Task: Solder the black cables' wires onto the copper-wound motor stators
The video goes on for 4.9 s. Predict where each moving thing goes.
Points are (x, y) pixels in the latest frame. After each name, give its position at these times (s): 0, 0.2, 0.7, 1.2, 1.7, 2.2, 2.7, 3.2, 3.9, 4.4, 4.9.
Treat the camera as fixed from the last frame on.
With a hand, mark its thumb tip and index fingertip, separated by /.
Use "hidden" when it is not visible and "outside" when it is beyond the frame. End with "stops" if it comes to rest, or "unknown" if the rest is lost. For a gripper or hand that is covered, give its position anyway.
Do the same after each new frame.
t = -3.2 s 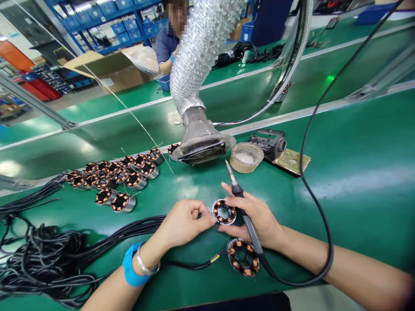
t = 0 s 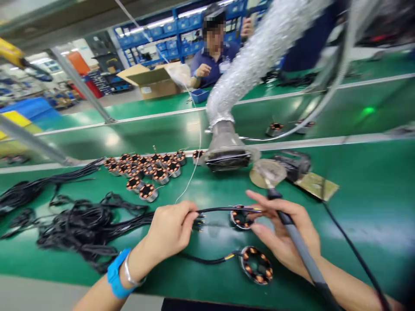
soldering iron: (295, 238) (285, 232) (272, 232) (270, 233) (259, 232) (268, 231) (305, 240) (324, 227) (315, 242) stops
black cable bundle with yellow band: (97, 238) (115, 231) (113, 221) (117, 216) (122, 213) (120, 215) (125, 216) (138, 208) stops
thin silver solder wire: (198, 130) (198, 130) (198, 130) (198, 130) (198, 130) (198, 130) (160, 113) (168, 120) stops
left hand: (194, 213)/(197, 215) (202, 217)/(205, 219) (236, 209)/(234, 233) (233, 204)/(229, 214) (234, 216)/(233, 224) (231, 212)/(226, 220) (226, 203)/(225, 208) (225, 202)/(226, 210) stops
right hand: (258, 223)/(268, 205) (250, 218)/(256, 210) (244, 217)/(247, 209) (242, 219)/(245, 213) (239, 214)/(231, 211) (243, 213)/(237, 208) (273, 219)/(270, 196) (282, 214)/(274, 206) (272, 224)/(261, 214) (278, 229)/(268, 213) (277, 227)/(265, 212)

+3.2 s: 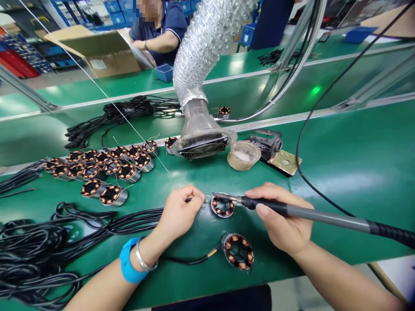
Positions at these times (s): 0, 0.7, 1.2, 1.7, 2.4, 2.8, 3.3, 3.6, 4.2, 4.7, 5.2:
soldering iron: (298, 213) (293, 233) (295, 239) (293, 237) (241, 221) (236, 222) (234, 218) (237, 215) (248, 216) (301, 229) (291, 229)
black cable bundle with yellow band: (52, 255) (55, 252) (54, 251) (53, 252) (48, 254) (42, 261) (42, 263) (42, 264) (48, 261) (52, 255) (52, 254)
thin silver solder wire: (110, 100) (115, 104) (116, 104) (114, 103) (107, 105) (102, 104) (96, 104) (97, 105) (105, 110) (114, 110) (115, 113)
left hand: (201, 197)/(202, 205) (202, 197)/(203, 205) (203, 197)/(203, 206) (203, 198)/(203, 206) (209, 204)/(205, 214) (208, 204)/(200, 216) (205, 203)/(198, 212) (203, 201)/(198, 208) (204, 201)/(199, 209) stops
right hand: (257, 203)/(250, 196) (249, 217)/(238, 209) (256, 221)/(245, 209) (254, 220)/(242, 208) (222, 206)/(212, 205) (218, 208)/(210, 206) (220, 202)/(209, 200) (218, 204)/(209, 196) (228, 201)/(219, 196) (261, 214)/(254, 206) (255, 218)/(249, 210)

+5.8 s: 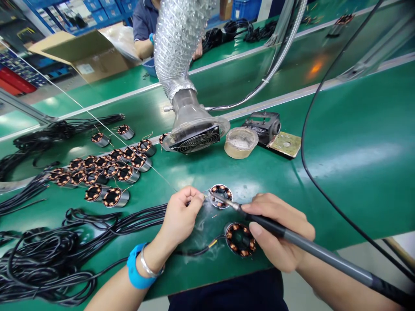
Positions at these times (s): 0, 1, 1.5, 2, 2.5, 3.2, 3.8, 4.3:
soldering iron: (292, 237) (296, 231) (240, 218) (240, 220) (237, 207) (298, 220) (292, 214) (290, 240)
black cable bundle with yellow band: (55, 259) (51, 262) (44, 267) (46, 266) (48, 265) stops
thin silver solder wire: (94, 117) (92, 118) (82, 114) (85, 112) (84, 115) (85, 116) (88, 118) (89, 119)
left hand: (205, 195)/(200, 204) (202, 194)/(200, 203) (208, 201)/(204, 213) (207, 197)/(201, 211) (205, 196)/(201, 207) stops
right hand: (254, 223)/(243, 210) (261, 214)/(254, 199) (216, 205)/(207, 205) (216, 202)/(208, 205) (218, 197)/(210, 192) (255, 208)/(244, 188) (253, 206)/(243, 200) (250, 225)/(234, 216)

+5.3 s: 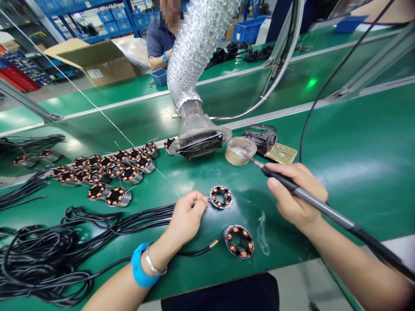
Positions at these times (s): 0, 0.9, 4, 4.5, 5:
soldering iron: (305, 195) (240, 208) hidden (129, 129) hidden
copper-wound motor stator: (220, 197) (223, 193) hidden (118, 132) (153, 119)
copper-wound motor stator: (239, 241) (239, 241) hidden (117, 127) (154, 110)
black cable bundle with yellow band: (57, 257) (60, 254) (43, 285) outside (60, 140)
thin silver solder wire: (101, 111) (109, 108) stops
left hand: (206, 199)/(203, 207) (207, 203)/(208, 208) outside outside outside
right hand: (266, 179)/(265, 167) (220, 199)/(216, 197) unknown

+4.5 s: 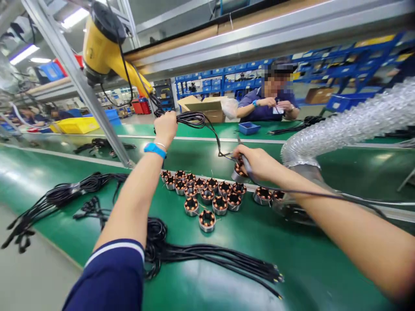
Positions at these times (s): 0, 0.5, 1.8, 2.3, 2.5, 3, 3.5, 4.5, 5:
soldering iron: (247, 166) hidden outside outside outside outside outside stops
copper-wound motor stator: (240, 166) (243, 158) (253, 171) stops
copper-wound motor stator: (244, 162) (248, 151) (255, 169) stops
copper-wound motor stator: (207, 221) (207, 221) (242, 208) (354, 300) (360, 308) outside outside outside outside
copper-wound motor stator: hidden hidden (242, 194) (279, 247) (283, 247) stops
black cable bundle with yellow band: (188, 120) (186, 161) stops
black cable bundle: (154, 244) (154, 244) (154, 244) (154, 244) (154, 244) (154, 244) (154, 244) (154, 244) (145, 235)
left hand: (174, 123)/(174, 119) (152, 145)/(151, 148) (246, 200)/(242, 194) (290, 245)/(298, 243) (329, 293)/(308, 277) (327, 308)/outside (338, 284)/(331, 306) outside (230, 261)/(230, 265)
right hand: (241, 166)/(233, 157) (238, 155)/(241, 152) outside outside outside outside outside unknown

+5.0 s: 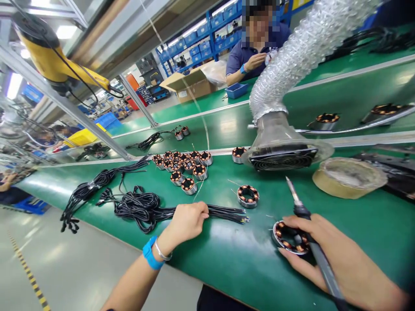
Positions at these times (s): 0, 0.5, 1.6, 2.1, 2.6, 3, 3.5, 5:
soldering iron: (314, 246) (319, 249) (296, 249) (307, 248) (312, 240) (306, 237) outside (400, 298)
black cable bundle: (139, 207) (146, 212) (151, 206) (150, 207) (152, 205) (153, 204) stops
thin silver solder wire: (202, 117) (202, 117) (202, 117) (202, 117) (202, 117) (201, 115) (201, 122) (203, 126)
left hand: (203, 212)/(205, 216) (229, 230)/(232, 230) (262, 208)/(256, 219) (264, 210)/(257, 223) (267, 218)/(258, 226) (266, 210)/(255, 218) stops
right hand: (286, 246)/(284, 223) (278, 239)/(278, 230) (276, 231)/(270, 226) (276, 226)/(274, 219) (284, 217)/(276, 213) (284, 215)/(271, 209) (340, 239)/(330, 227) (332, 258)/(314, 238)

